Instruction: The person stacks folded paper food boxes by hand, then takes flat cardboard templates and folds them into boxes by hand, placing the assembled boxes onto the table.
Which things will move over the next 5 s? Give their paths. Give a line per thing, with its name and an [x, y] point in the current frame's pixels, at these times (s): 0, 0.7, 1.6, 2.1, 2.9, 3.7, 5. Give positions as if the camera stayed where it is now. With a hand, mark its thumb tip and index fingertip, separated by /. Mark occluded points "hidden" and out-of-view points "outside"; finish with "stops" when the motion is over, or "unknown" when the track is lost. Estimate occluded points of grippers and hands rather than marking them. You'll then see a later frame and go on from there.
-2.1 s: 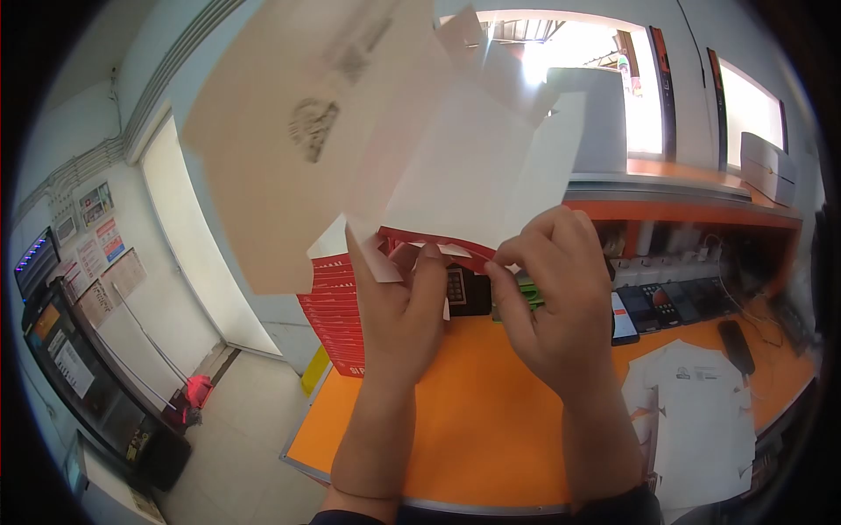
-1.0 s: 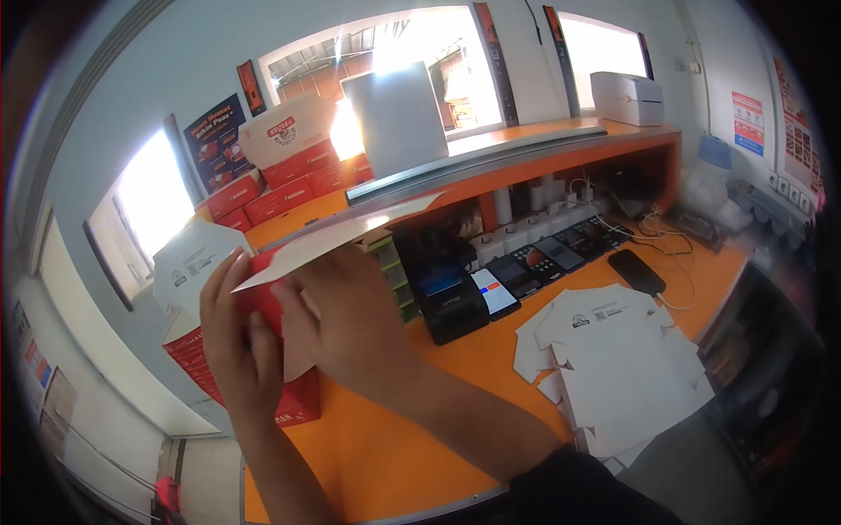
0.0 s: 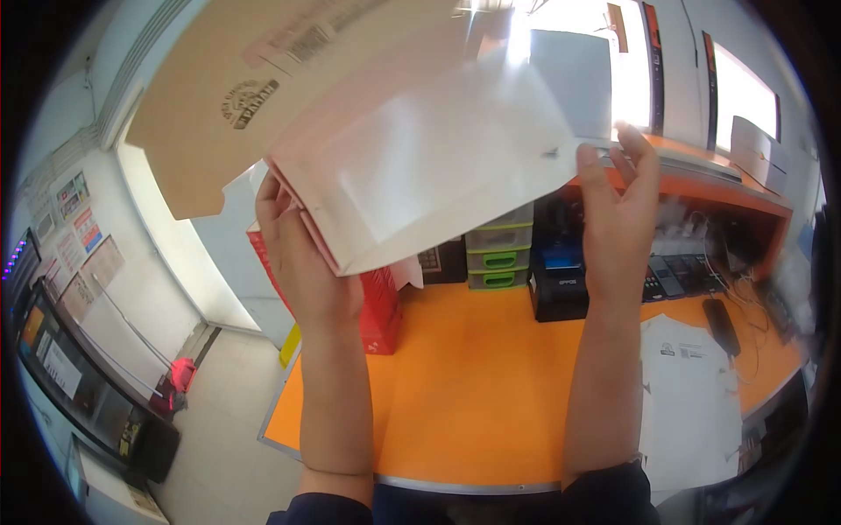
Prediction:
red and white paper food box: [394, 151] [490, 184] [338, 243] [331, 211] [324, 208] [357, 194] [479, 263]
left hand: [297, 194]/[296, 154] [478, 303]/[495, 248] [252, 194]/[302, 165] [336, 185]/[315, 136] [302, 191]/[299, 130] [353, 216]/[334, 130] [454, 245]/[448, 201]
right hand: [583, 147]/[607, 130] [627, 159]/[664, 130] [420, 327]/[404, 292] [411, 306]/[402, 175] [440, 287]/[380, 245] [419, 265]/[382, 204] [516, 211]/[519, 194]

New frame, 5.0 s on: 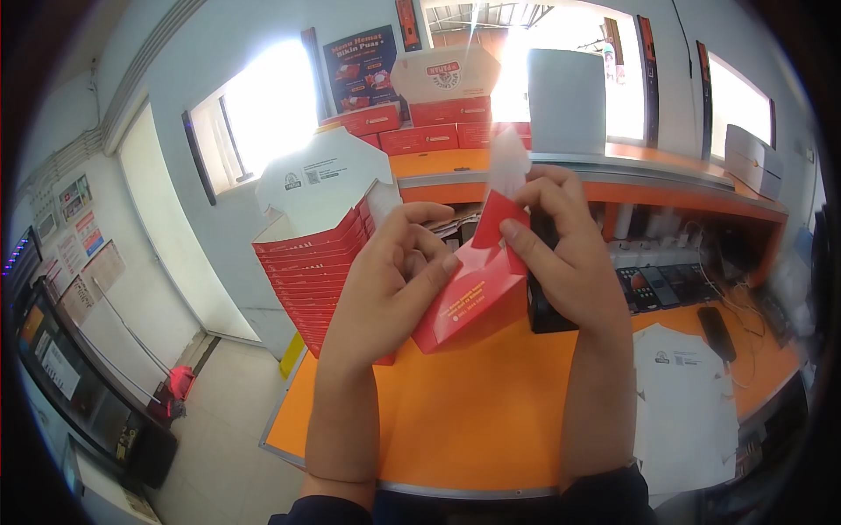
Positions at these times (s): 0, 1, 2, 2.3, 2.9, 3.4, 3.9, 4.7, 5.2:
red and white paper food box: [476, 276] [449, 265] [399, 362] [459, 393] [475, 380] [475, 394] [482, 374] [515, 348] [515, 348]
red and white paper food box: [683, 407] [683, 407] [683, 407] [683, 407] [683, 407] [683, 407] [683, 412] [644, 358] [475, 419]
left hand: [452, 259]/[447, 219] [402, 215]/[380, 174] [360, 430]/[352, 364] [423, 453]/[398, 387] [425, 454]/[412, 400] [428, 442]/[416, 435] [448, 424]/[439, 417] [464, 437]/[464, 396] [450, 510]/[437, 464]
right hand: [509, 227]/[512, 211] [426, 341]/[435, 217] [461, 438]/[437, 343] [485, 454]/[515, 382] [525, 438]/[558, 394] [629, 492]/[651, 462] [637, 483]/[652, 460] outside/[571, 490] outside

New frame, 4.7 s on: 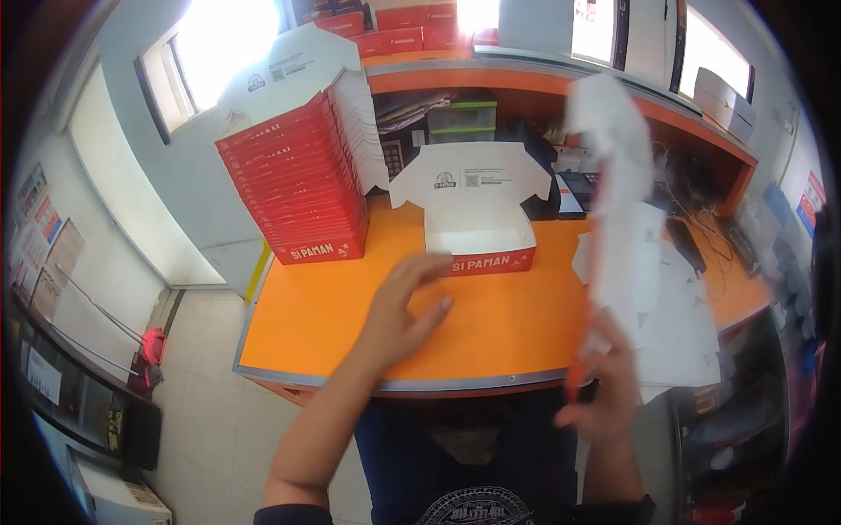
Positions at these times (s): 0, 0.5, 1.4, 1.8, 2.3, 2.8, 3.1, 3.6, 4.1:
red and white paper food box: [620, 243] [455, 309] [439, 303] [447, 300] [525, 331] [568, 359] [588, 348] [565, 356] [518, 362]
left hand: [450, 312]/[446, 265] [447, 398]/[424, 349] [475, 419]/[440, 382] [473, 410]/[419, 368] [503, 425]/[456, 362] [499, 404]/[497, 361] [498, 400]/[512, 366] [493, 391]/[484, 356] [461, 383]/[433, 344]
right hand: [545, 427]/[578, 353] [478, 492]/[458, 452] [514, 438]/[539, 429] [515, 435]/[538, 431] [509, 444]/[529, 410] [511, 421]/[515, 397] [531, 411]/[543, 384] [508, 421]/[517, 401] [461, 419]/[461, 394]

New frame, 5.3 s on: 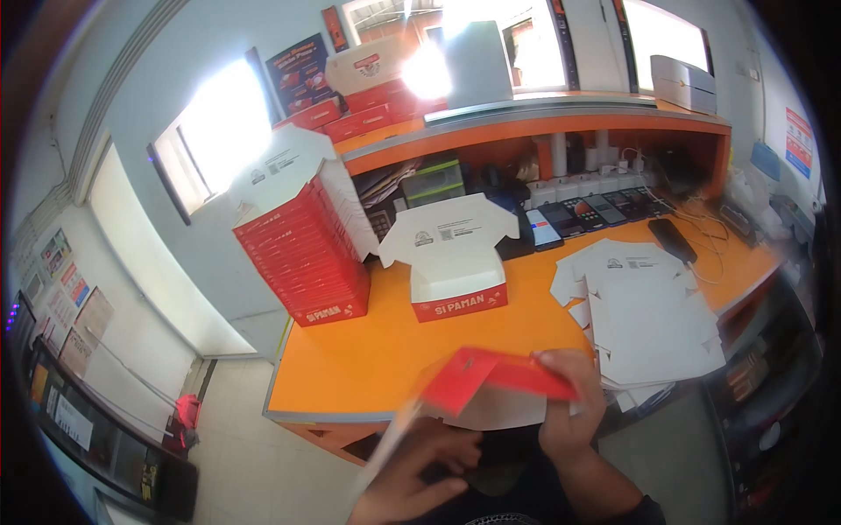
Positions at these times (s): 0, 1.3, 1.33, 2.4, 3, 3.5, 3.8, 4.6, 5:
red and white paper food box: [467, 394] [384, 407] [385, 407] [404, 378] [485, 370] [488, 362] [468, 353] [454, 216] [415, 242]
left hand: [466, 472]/[462, 438] [395, 404]/[396, 377] [397, 406]/[398, 378] [442, 411]/[446, 393] [480, 425]/[476, 416] [495, 431]/[490, 418] [486, 420]/[477, 406] [372, 289]/[373, 281] [406, 311]/[391, 281]
right hand: [551, 382]/[545, 359] [456, 464]/[440, 442] [457, 462]/[441, 441] [454, 436]/[462, 399] [513, 427]/[511, 405] [515, 420]/[518, 411] [494, 441]/[502, 401] [516, 275]/[557, 179] [473, 282]/[475, 204]

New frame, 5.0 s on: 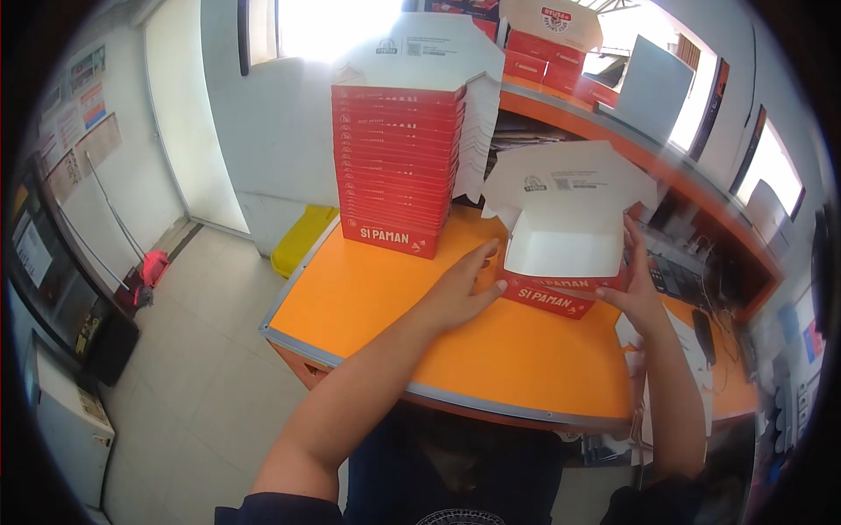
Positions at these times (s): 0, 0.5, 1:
red and white paper food box: [568, 223] [554, 236] [566, 237]
left hand: [500, 283]/[494, 241] [507, 297]/[506, 245] [504, 298]/[509, 248]
right hand: [597, 294]/[623, 218] [592, 289]/[602, 249] [646, 359]/[664, 362]

